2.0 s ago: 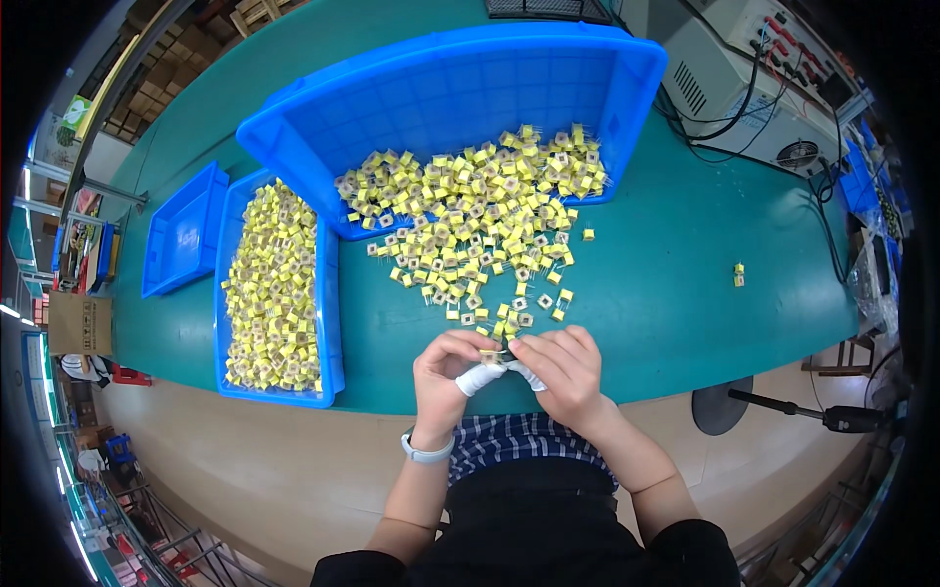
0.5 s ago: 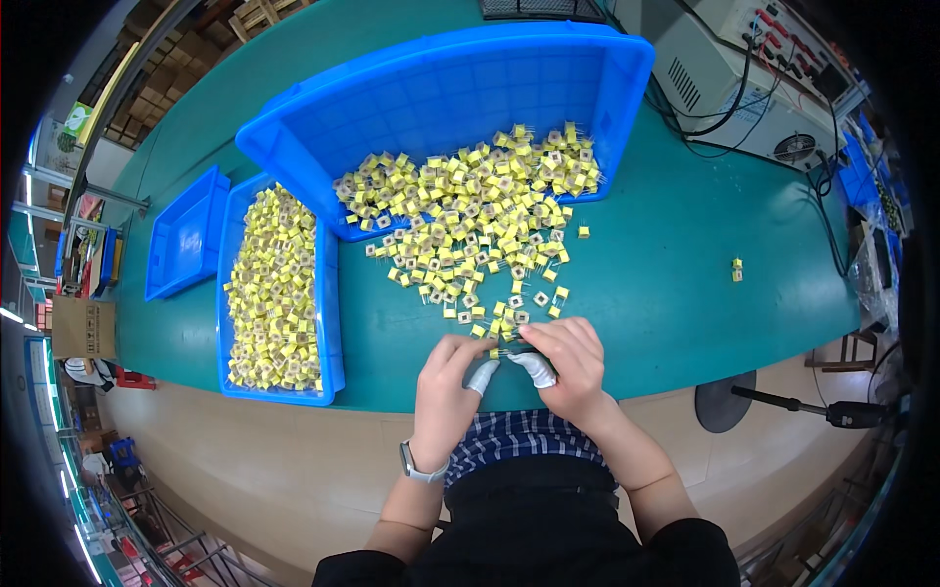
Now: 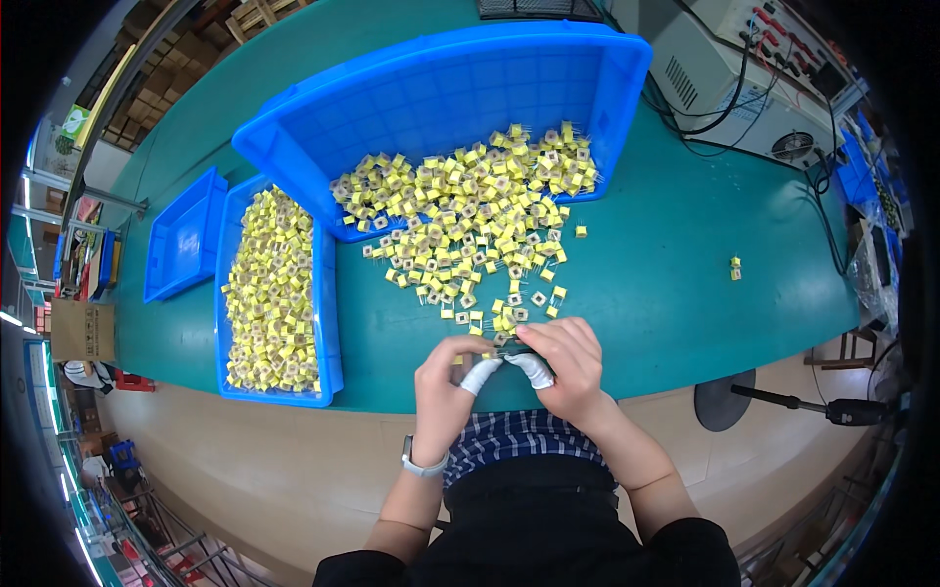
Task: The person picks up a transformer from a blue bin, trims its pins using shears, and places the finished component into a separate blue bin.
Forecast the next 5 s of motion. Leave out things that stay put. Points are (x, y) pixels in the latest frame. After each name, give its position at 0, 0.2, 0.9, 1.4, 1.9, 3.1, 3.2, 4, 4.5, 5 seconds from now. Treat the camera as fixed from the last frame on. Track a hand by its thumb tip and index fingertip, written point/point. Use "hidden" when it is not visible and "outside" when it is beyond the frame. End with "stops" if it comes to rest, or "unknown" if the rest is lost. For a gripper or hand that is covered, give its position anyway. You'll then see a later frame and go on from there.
small metal shears: (515, 348) (509, 352) (499, 355) (497, 361) hidden (502, 357) stops
small yellow transformer: (446, 313) (446, 313) (446, 313) (446, 313) (446, 313) (452, 317) (457, 314) (478, 343) (485, 352) (477, 352)
left hand: (491, 366)/(483, 353) (484, 364)/(464, 344) (460, 352)/(469, 344) (458, 353)/(477, 350) (455, 350)/(476, 348) (444, 326)/(442, 314) (447, 327)/(444, 316) (478, 351)/(472, 335) (491, 366)/(476, 347) (485, 361)/(471, 345)
right hand: (522, 359)/(524, 328) (519, 365)/(515, 333) (523, 366)/(507, 340) (518, 368)/(503, 346) unknown

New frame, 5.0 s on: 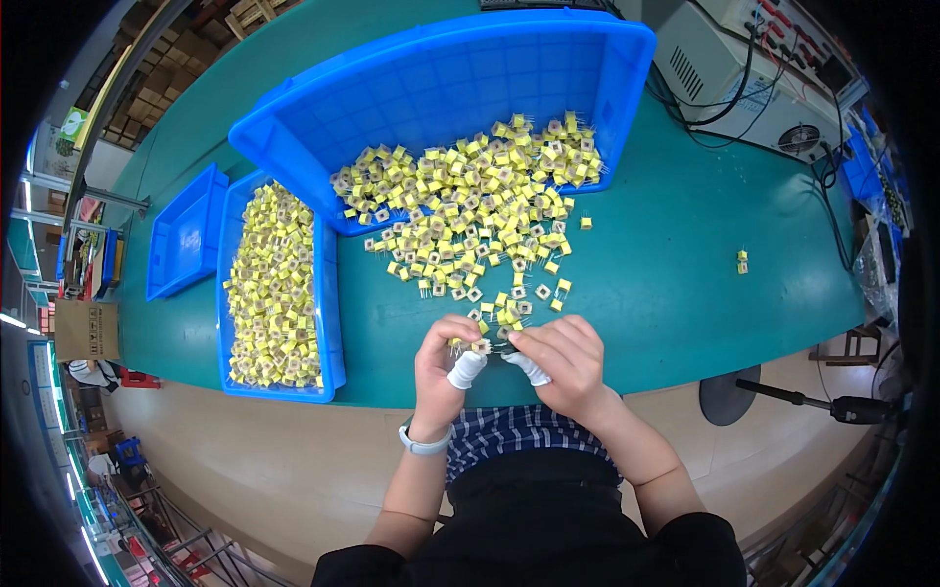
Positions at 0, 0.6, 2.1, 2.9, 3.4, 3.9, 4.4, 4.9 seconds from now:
small yellow transformer: (474, 314) (474, 314) (477, 315) (489, 333) (485, 340) (488, 341) (487, 343) (478, 358)
left hand: (489, 355)/(475, 339) (453, 338)/(470, 339) (467, 332)/(470, 305) (489, 343)/(494, 321) (482, 349)/(495, 328) (484, 352)/(496, 332) (481, 351)/(496, 332) (466, 344)/(481, 336)

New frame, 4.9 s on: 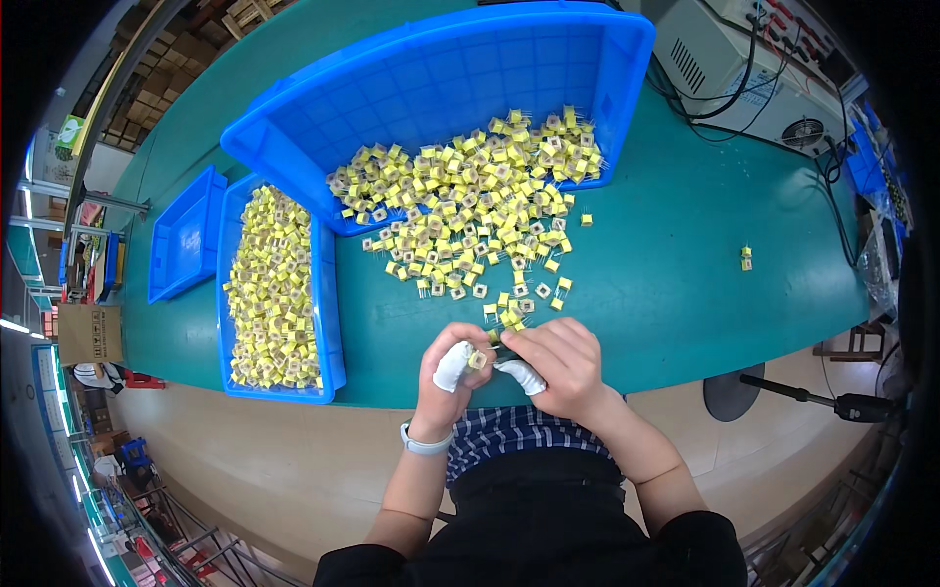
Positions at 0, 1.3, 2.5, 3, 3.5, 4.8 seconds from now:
small yellow transformer: (476, 360) (451, 359) hidden hidden hidden hidden
small yellow transformer: (493, 335) (493, 335) (486, 333) (497, 338) (487, 339) (478, 362)
left hand: (465, 344)/(481, 336) (425, 334)/(460, 350) (487, 347)/(480, 333) (500, 355)/(499, 331) (492, 347)/(486, 326) (477, 378)/(469, 350)

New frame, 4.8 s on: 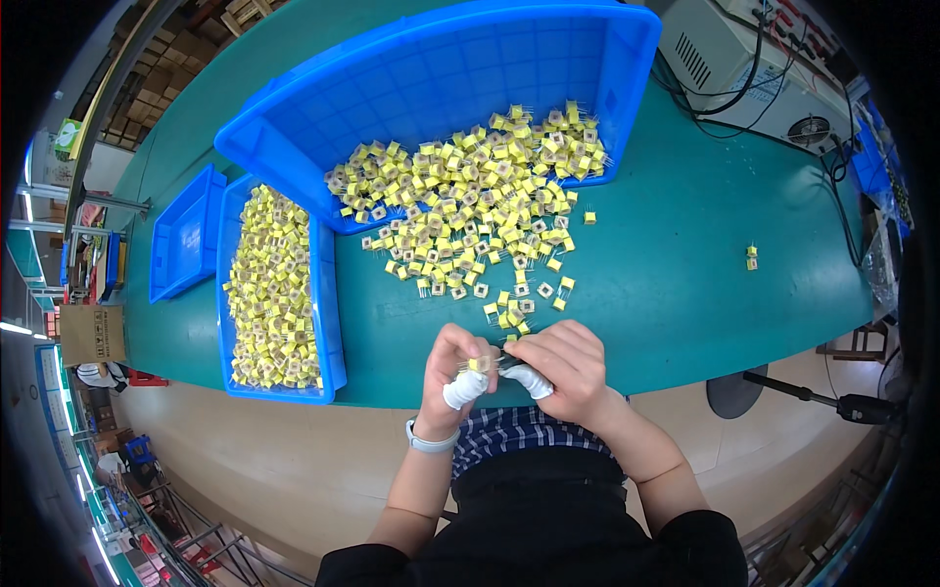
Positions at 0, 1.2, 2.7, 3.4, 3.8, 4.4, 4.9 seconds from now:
small metal shears: (510, 361) (508, 361) (511, 355) (508, 355) (507, 357) (545, 349) (542, 348)
left hand: (478, 380)/(469, 351) (483, 383)/(475, 354) (479, 365)/(456, 353) (488, 377)/(450, 369) (487, 376)/(450, 369) (404, 333)/(422, 346) (481, 319)/(484, 297)
right hand: (518, 369)/(513, 345) (519, 370)/(513, 346) (518, 367)/(515, 337) (516, 366)/(512, 338) (517, 366)/(512, 339) (529, 353)/(538, 324) (526, 353)/(536, 325)

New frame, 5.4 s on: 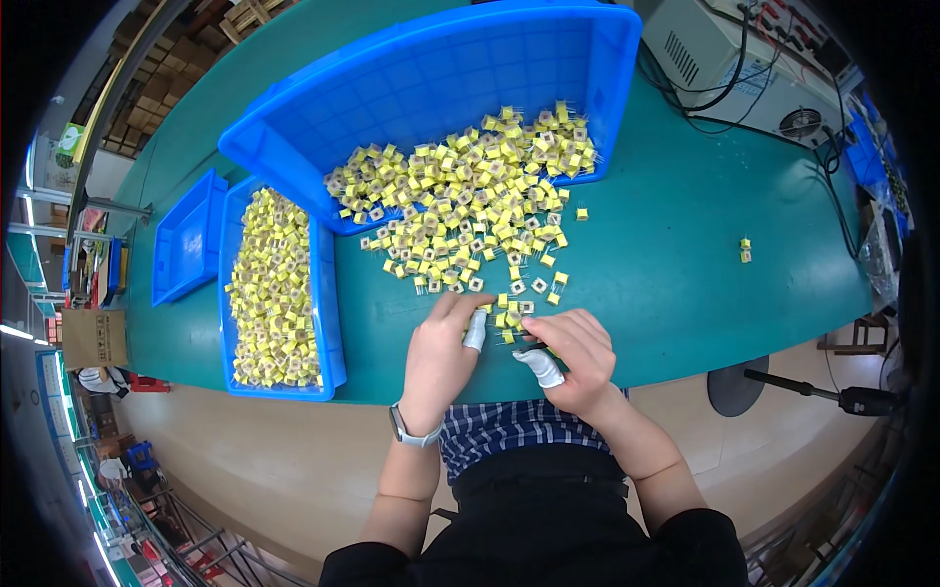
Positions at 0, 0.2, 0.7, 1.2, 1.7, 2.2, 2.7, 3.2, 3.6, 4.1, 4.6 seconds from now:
small metal shears: (532, 343) (530, 343) (511, 344) (510, 344) (506, 346) (500, 353) (497, 356) (500, 354) (501, 353) (536, 341) (531, 340)
small yellow transformer: (485, 307) (473, 311) (475, 339) (484, 343) (470, 341) (470, 354) (473, 355) (469, 356) (469, 353) hidden hidden
left hand: (477, 322)/(489, 299) (470, 321)/(468, 303) (474, 347)/(469, 326) (486, 354)/(477, 334) (463, 338)/(467, 329) (458, 335)/(470, 344) (460, 334)/(476, 346) (453, 333)/(474, 346) (449, 328)/(471, 344) (456, 324)/(465, 323) (488, 332)/(498, 314)
right hand: (519, 349)/(529, 319) (517, 351)/(528, 320) (513, 350)/(516, 323) (517, 350)/(513, 327) (512, 354)/(511, 328) (518, 361)/(505, 334) (518, 362)/(504, 337) (514, 360)/(506, 338) (518, 361)/(507, 336) (524, 352)/(532, 318) (521, 346)/(530, 317)

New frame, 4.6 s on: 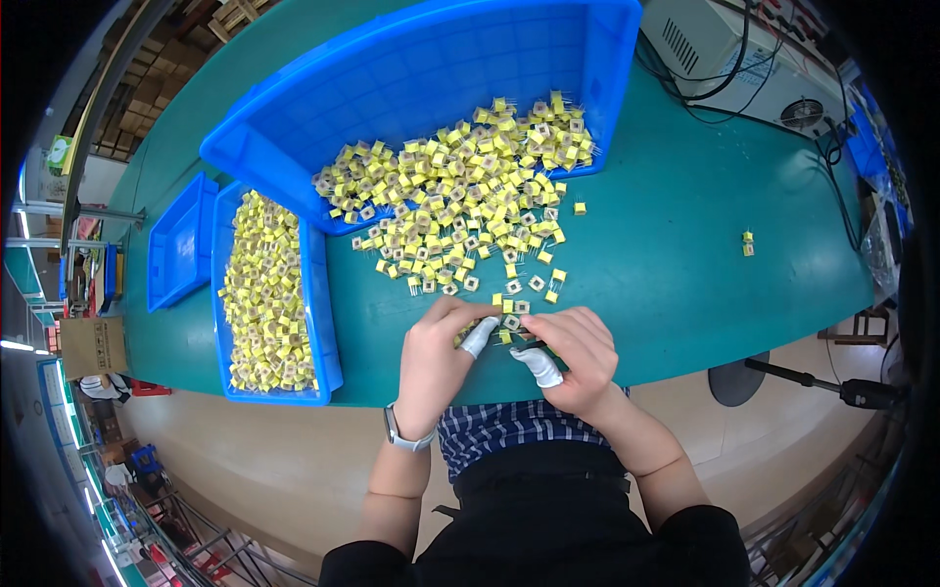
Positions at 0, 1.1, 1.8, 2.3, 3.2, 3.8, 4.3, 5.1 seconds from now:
small metal shears: (529, 342) (495, 340) (501, 346) (514, 363) (516, 388) (510, 397) (514, 367) (517, 362)
small yellow transformer: (495, 320) (483, 331) (478, 325) (484, 343) (469, 349) (459, 368) (460, 360) (462, 345)
left hand: (485, 332)/(495, 313) (482, 337)/(478, 319) (467, 344)/(462, 332) (481, 354)/(477, 340) (478, 359)/(470, 347) (493, 381)/(479, 362) (462, 347)/(482, 327) (461, 354)/(481, 336)
right hand: (519, 347)/(528, 318) (506, 347)/(500, 319) (499, 349)/(491, 317) (512, 351)/(492, 327) (518, 363)/(483, 341) (511, 381)/(474, 369) (491, 362)/(484, 344) (489, 359)/(486, 337)

